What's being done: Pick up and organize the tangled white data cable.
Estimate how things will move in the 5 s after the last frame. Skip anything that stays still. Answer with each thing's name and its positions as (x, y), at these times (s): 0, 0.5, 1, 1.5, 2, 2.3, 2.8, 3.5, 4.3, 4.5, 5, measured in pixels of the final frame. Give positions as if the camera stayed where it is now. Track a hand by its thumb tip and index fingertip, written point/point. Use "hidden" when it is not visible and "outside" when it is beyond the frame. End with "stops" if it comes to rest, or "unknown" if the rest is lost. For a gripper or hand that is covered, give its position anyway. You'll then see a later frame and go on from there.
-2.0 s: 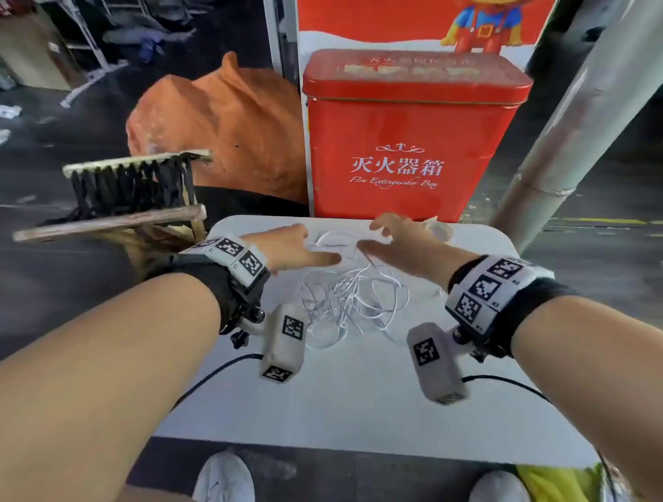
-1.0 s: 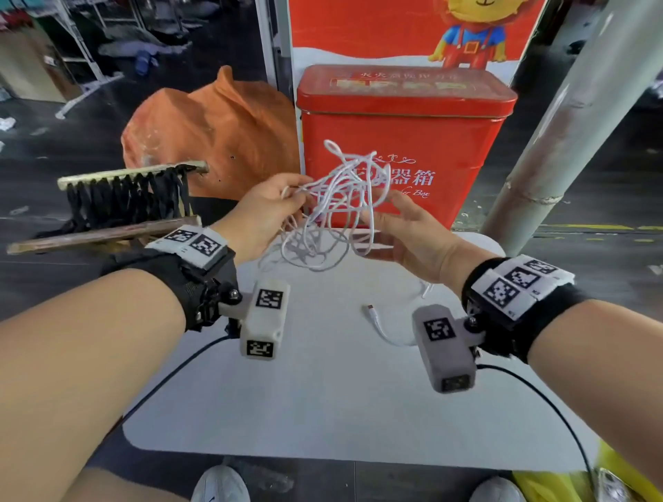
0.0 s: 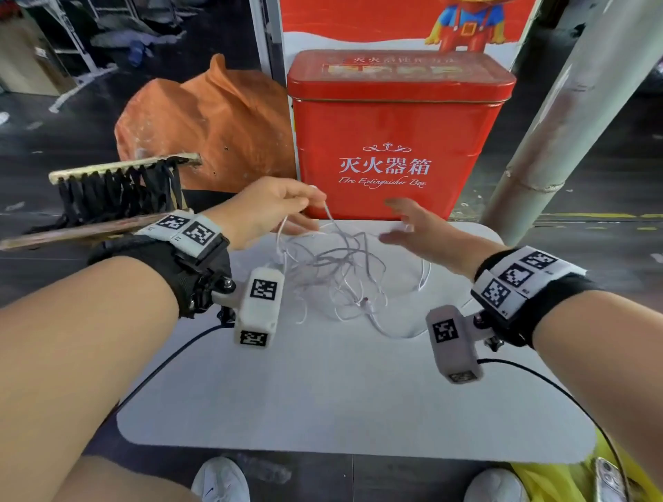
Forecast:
white data cable: (347, 264) (333, 256) (358, 260) (367, 266) (373, 250) (355, 244) (337, 259) (351, 255) (345, 259) (348, 257) (353, 244)
left hand: (305, 200)/(325, 198) (274, 189)/(284, 185) (309, 135)/(327, 148) (315, 133)/(330, 139) (339, 159)/(338, 178) (330, 116)/(344, 151) (290, 75)/(323, 92) (292, 112)/(288, 132) (365, 182)/(359, 194) (347, 159)/(353, 187) (303, 130)/(324, 150)
right hand: (374, 234)/(381, 202) (365, 218)/(359, 206) (339, 216)/(331, 196) (353, 193)/(349, 209) (402, 92)/(392, 125) (360, 116)/(364, 126) (347, 211)/(349, 173) (423, 116)/(413, 148) (348, 157)/(341, 153) (365, 178)/(350, 160) (369, 182)/(370, 192)

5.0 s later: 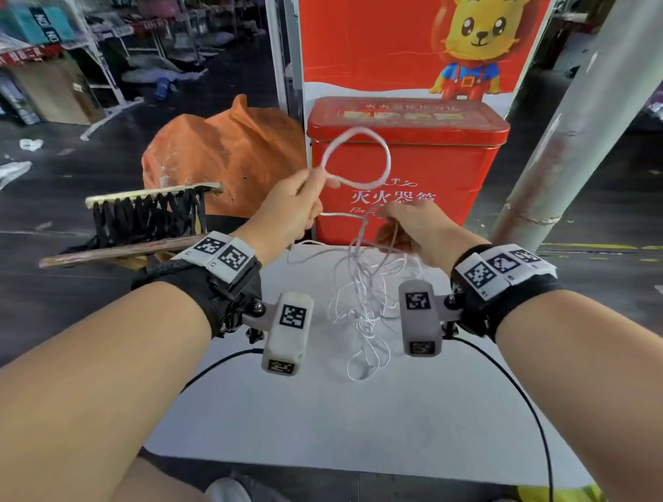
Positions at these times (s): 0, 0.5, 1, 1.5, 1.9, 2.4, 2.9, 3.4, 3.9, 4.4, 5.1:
white data cable: (365, 269) (364, 263) (365, 279) (362, 253) (366, 230) (354, 269) (352, 329) (355, 342) (364, 266) (366, 228) (377, 278)
left hand: (324, 170)/(340, 187) (336, 201)/(342, 215) (355, 205)/(343, 226) (322, 181)/(335, 191) (308, 191)/(320, 204) (339, 133)/(352, 153) (335, 193)/(325, 203) (345, 336)/(348, 316) (320, 211)/(320, 229) (299, 195)/(301, 215) (360, 235)/(356, 220)
right hand: (378, 214)/(380, 222) (363, 208)/(344, 199) (347, 222)/(354, 232) (387, 180)/(384, 207) (458, 151)/(437, 161) (353, 195)/(343, 218) (353, 227)/(350, 211) (355, 312)/(361, 325) (380, 250)/(367, 230) (418, 173)/(409, 178) (391, 157)/(378, 178)

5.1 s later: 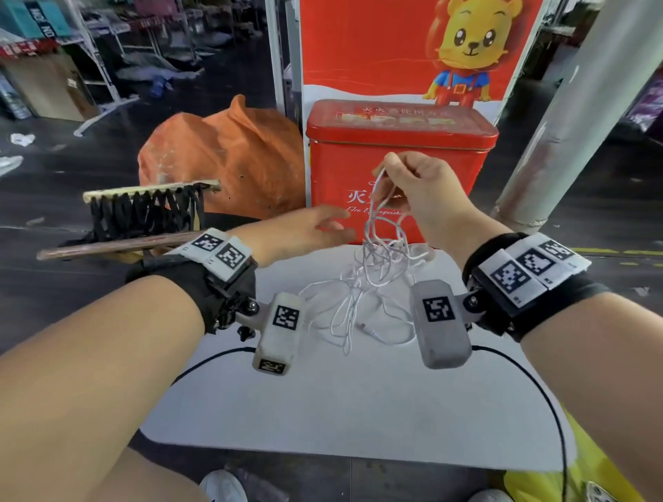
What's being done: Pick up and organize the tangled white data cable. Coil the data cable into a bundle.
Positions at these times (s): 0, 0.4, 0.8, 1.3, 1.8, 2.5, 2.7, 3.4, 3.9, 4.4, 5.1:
white data cable: (373, 269) (365, 252) (347, 216) (361, 216) (371, 241) (350, 273) (348, 271) (360, 266) (371, 233) (370, 227) (351, 247)
left hand: (357, 231)/(353, 217) (336, 237)/(334, 252) (338, 179)/(340, 177) (352, 222)/(352, 224) (352, 262)/(353, 240) (322, 159)/(341, 166) (315, 142)/(337, 145) (290, 133)/(296, 154) (334, 194)/(346, 210) (369, 200)/(364, 185) (338, 202)/(332, 218)
right hand: (387, 157)/(375, 177) (420, 146)/(411, 154) (344, 230)/(360, 210) (384, 189)/(381, 179) (391, 203)/(408, 167) (358, 233)/(357, 186) (356, 230)/(346, 225) (378, 204)/(375, 215) (407, 156)/(393, 169) (397, 159)/(388, 170) (403, 223)/(377, 223)

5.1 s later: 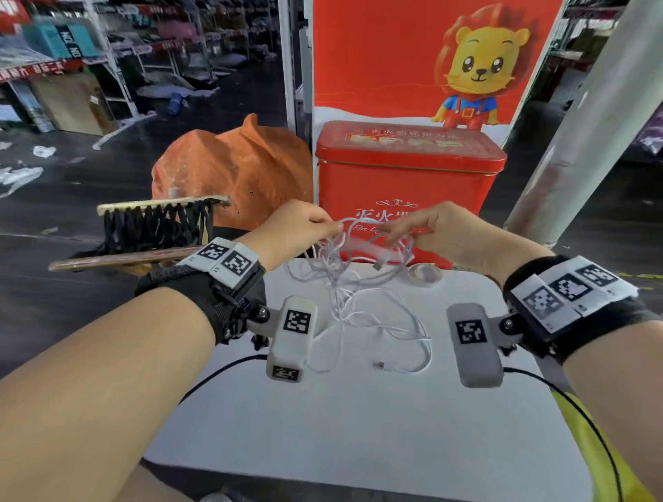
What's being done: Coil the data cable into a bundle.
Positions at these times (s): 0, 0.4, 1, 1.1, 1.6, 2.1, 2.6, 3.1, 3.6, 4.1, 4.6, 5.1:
white data cable: (357, 269) (358, 272) (342, 253) (337, 256) (368, 294) (378, 286) (366, 296) (379, 283) (377, 300) (374, 295) (360, 269) (361, 289)
left hand: (345, 222)/(338, 238) (341, 201)/(342, 212) (245, 177)/(252, 182) (261, 174)/(269, 181) (367, 219)/(366, 216) (354, 227)/(342, 248) (370, 192)/(360, 185) (374, 235)/(365, 226) (371, 213)/(369, 216) (367, 220)/(366, 229) (299, 163)/(306, 168) (367, 219)/(354, 222)
right hand: (410, 244)/(383, 244) (376, 235)/(371, 238) (442, 253)/(440, 264) (455, 264)/(455, 276) (383, 193)/(383, 220) (417, 176)/(401, 187) (350, 269)/(369, 258) (399, 204)/(411, 216) (360, 250)/(367, 243) (399, 225)/(402, 245) (393, 270)/(402, 269) (389, 196)/(386, 217)

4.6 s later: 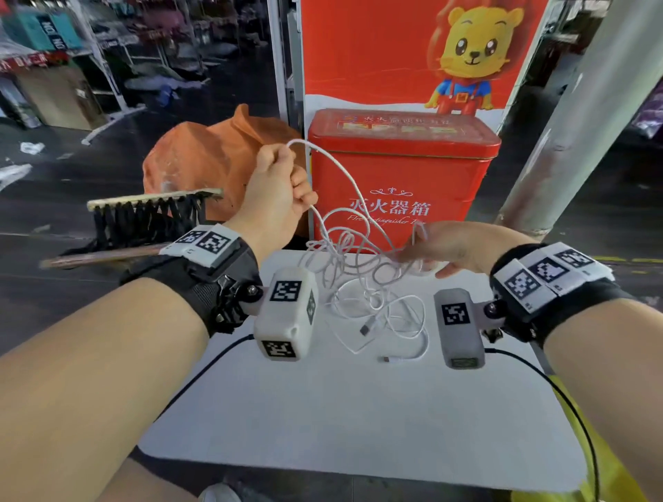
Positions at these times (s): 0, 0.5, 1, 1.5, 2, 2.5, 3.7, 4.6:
white data cable: (354, 259) (356, 279) (345, 261) (339, 265) (341, 268) (360, 249) (359, 261) (357, 283)
left hand: (290, 152)/(296, 157) (360, 207)/(347, 211) (319, 160)/(332, 173) (301, 144)/(319, 153) (320, 137)/(344, 136) (323, 219)/(320, 241) (344, 200)/(340, 211) (275, 118)/(281, 144)
right hand: (388, 260)/(397, 258) (382, 184)/(379, 205) (369, 251)/(368, 262) (359, 237)/(362, 250) (344, 255)/(352, 212) (379, 196)/(373, 222) (381, 211)/(381, 212) (366, 199)/(371, 210)

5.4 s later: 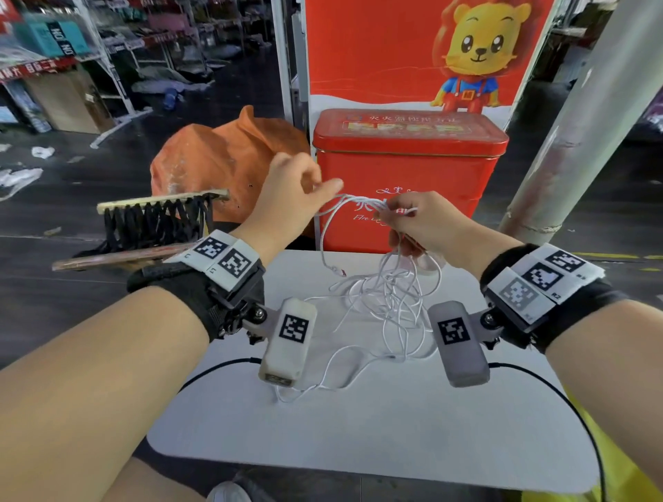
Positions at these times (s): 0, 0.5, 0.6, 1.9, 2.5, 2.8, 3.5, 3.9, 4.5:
white data cable: (388, 285) (379, 271) (375, 260) (394, 259) (365, 260) (363, 270) (383, 268) (388, 248) (376, 265)
left hand: (338, 180)/(318, 180) (348, 190)/(341, 215) (332, 186)/(332, 209) (403, 186)/(378, 186) (328, 138)/(342, 155) (309, 142)/(317, 156) (386, 223)/(379, 232) (382, 202)/(366, 221) (394, 234)/(359, 246)
right hand: (375, 210)/(376, 220) (379, 187)/(376, 184) (391, 174)/(383, 176) (448, 164)/(445, 174) (387, 240)/(369, 216) (376, 253)/(374, 250) (416, 212)/(418, 232) (412, 173)/(388, 186) (389, 233)/(367, 196)

